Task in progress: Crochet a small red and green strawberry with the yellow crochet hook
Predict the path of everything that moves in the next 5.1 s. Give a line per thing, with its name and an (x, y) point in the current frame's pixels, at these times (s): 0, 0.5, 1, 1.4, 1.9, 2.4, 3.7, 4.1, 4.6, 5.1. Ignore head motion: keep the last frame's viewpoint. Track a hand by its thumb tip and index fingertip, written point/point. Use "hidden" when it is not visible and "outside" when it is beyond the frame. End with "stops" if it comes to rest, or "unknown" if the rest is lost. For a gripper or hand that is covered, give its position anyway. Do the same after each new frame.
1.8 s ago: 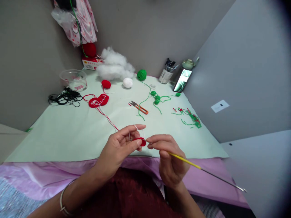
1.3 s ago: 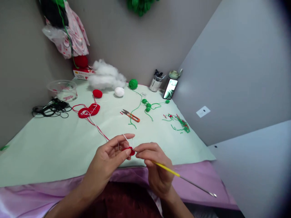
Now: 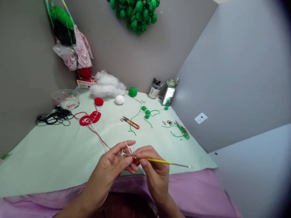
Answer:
yellow crochet hook: (159, 161) (158, 159) (156, 148) (161, 152) (162, 150) (163, 157) (163, 154) (164, 163) (160, 150) (159, 150)
right hand: (140, 158)/(135, 157) (141, 156)/(138, 156) (147, 148)/(143, 151) (147, 153)/(142, 156) (151, 149)/(146, 150) (147, 156)/(141, 159) (148, 155)/(143, 158) (145, 158)/(139, 160) (149, 150)/(143, 151) (147, 149)/(142, 150)

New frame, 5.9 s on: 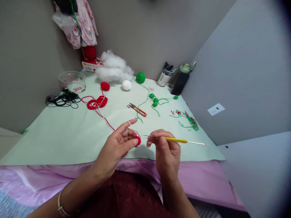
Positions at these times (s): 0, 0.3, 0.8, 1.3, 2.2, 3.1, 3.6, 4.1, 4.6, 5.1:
yellow crochet hook: (175, 140) (170, 140) (161, 130) (172, 145) (171, 142) (163, 139) (163, 139) (164, 136) (172, 138) (166, 140)
small red crochet piece: (138, 141) (139, 142) (136, 140) (137, 141) (138, 146) (139, 142) (143, 141) (145, 139) (150, 136) (146, 139)
white yarn strand: (129, 124) (127, 124) (124, 130) (125, 132) (126, 136) (127, 135) (129, 134) (110, 125) (95, 127) (95, 127)
red yarn strand: (105, 120) (105, 120) (105, 120) (105, 120) (105, 120) (105, 120) (105, 120) (105, 120) (138, 126) (136, 125)
left hand: (141, 137)/(138, 120) (142, 138)/(134, 117) (138, 138)/(135, 120) (140, 138)/(139, 126) (141, 143)/(142, 130) (142, 141)/(141, 129) (142, 144)/(142, 135) (116, 125)/(118, 118) (120, 109)/(130, 142) (147, 137)/(146, 122)
right hand: (160, 136)/(154, 136) (153, 134)/(150, 131) (152, 124)/(149, 118) (156, 139)/(148, 142) (156, 139)/(148, 146) (156, 134)/(148, 139) (144, 137)/(148, 137) (147, 136)/(150, 136) (150, 135)/(155, 136) (148, 137)/(150, 136)

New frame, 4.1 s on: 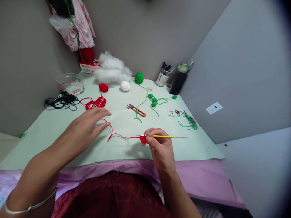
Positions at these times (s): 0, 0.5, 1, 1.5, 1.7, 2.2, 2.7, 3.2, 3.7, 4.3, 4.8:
yellow crochet hook: (162, 136) (170, 138) (164, 140) (169, 138) (171, 140) (173, 148) (168, 138) (174, 145) (171, 156) (154, 169) (166, 141)
white yarn strand: (108, 126) (93, 129) stops
red yarn strand: (112, 133) (135, 127) (134, 126) (132, 125) (133, 126) (130, 125) (130, 124) (130, 125) (130, 125) (129, 126) (132, 127)
left hand: (114, 126)/(116, 119) (118, 110)/(128, 143) (145, 138)/(144, 122) (143, 135)/(142, 120) (144, 137)/(143, 124) (142, 135)/(140, 123) (142, 137)/(138, 118) (142, 137)/(139, 118) (141, 137)/(137, 119) (143, 139)/(138, 120) (144, 139)/(142, 123)
right hand: (145, 136)/(148, 136) (148, 135)/(153, 136) (146, 138)/(148, 136) (154, 135)/(149, 136) (153, 135)/(150, 136) (155, 139)/(146, 137) (156, 136)/(148, 137) (155, 140)/(147, 142) (148, 146)/(140, 144) (141, 148)/(137, 142) (150, 137)/(144, 137)

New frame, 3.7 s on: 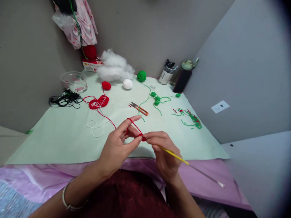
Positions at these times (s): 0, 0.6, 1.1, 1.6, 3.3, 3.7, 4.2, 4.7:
yellow crochet hook: (176, 156) (158, 168) (171, 141) (171, 132) (171, 141) (166, 140) (163, 140) (155, 138)
small red crochet piece: (143, 138) (142, 140) (145, 138) (142, 143) (166, 150) (160, 149) (156, 150) (148, 149)
white yarn strand: (96, 127) (96, 127) (96, 127) (96, 127) (97, 118) (100, 114) (98, 113) (89, 15)
red yarn strand: (134, 124) (133, 124) (136, 126) (140, 130) (109, 121) stops
left hand: (144, 136)/(141, 118) (147, 138)/(141, 119) (148, 138)/(146, 122) (148, 144)/(150, 126) (99, 102)/(97, 106) (111, 128)/(110, 132) (108, 128)/(106, 131) (115, 106)/(115, 107)
right hand: (152, 145)/(144, 143) (144, 146)/(140, 141) (154, 136)/(148, 136) (163, 130)/(157, 135) (167, 145)/(165, 145) (161, 146)/(159, 145) (156, 146)/(155, 146) (146, 145)/(147, 144)

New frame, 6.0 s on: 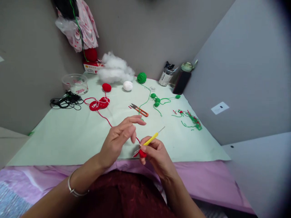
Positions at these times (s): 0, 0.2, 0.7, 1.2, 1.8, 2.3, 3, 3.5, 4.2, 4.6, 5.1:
yellow crochet hook: (151, 140) (155, 139) (166, 141) (165, 175) (176, 141) (171, 149) (169, 144) (169, 136) (176, 140) (178, 150) (165, 171)
small red crochet piece: (143, 153) (147, 152) (146, 144) (150, 145) (142, 142) (145, 141) (147, 145) (144, 142) stops
white yarn strand: (107, 112) (142, 135) (139, 128) (143, 131) (138, 129) (137, 129) (141, 133) (140, 133) (139, 132) (136, 131) (136, 130)
left hand: (134, 127)/(134, 144) (141, 138)/(147, 140) (148, 137)/(148, 126) (152, 143)/(153, 129) (146, 137)/(147, 124) (145, 137)/(145, 125) (149, 141)/(149, 131) (146, 141)/(149, 134) (144, 139)/(146, 132) (144, 140)/(145, 132) (146, 141)/(144, 129)
right hand: (140, 146)/(141, 147) (144, 144)/(144, 145) (148, 139)/(149, 139) (153, 150)/(148, 147) (162, 138)/(156, 137) (153, 140)/(147, 139) (155, 138)/(150, 137) (161, 134)/(156, 135) (164, 138)/(157, 139) (160, 144)/(153, 143) (146, 152)/(142, 146)

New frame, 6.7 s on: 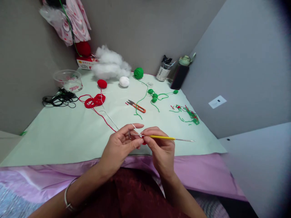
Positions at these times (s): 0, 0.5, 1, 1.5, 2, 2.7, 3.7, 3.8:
yellow crochet hook: (163, 137) (163, 136) (165, 135) (161, 134) (160, 133) (165, 137) (161, 140) (160, 143)
white yarn strand: (134, 127) (136, 125) (133, 124) (131, 124) (130, 126) (127, 127) stops
red yarn strand: (105, 121) (134, 136) (135, 135) (133, 135) (128, 139) (134, 137) (130, 138) (130, 138)
left hand: (145, 138)/(143, 128) (142, 135)/(144, 124) (138, 135)/(140, 124) (138, 135)/(139, 124) (133, 128)/(136, 120) (142, 139)/(141, 124) (138, 140)/(136, 126) (139, 141)/(136, 121)

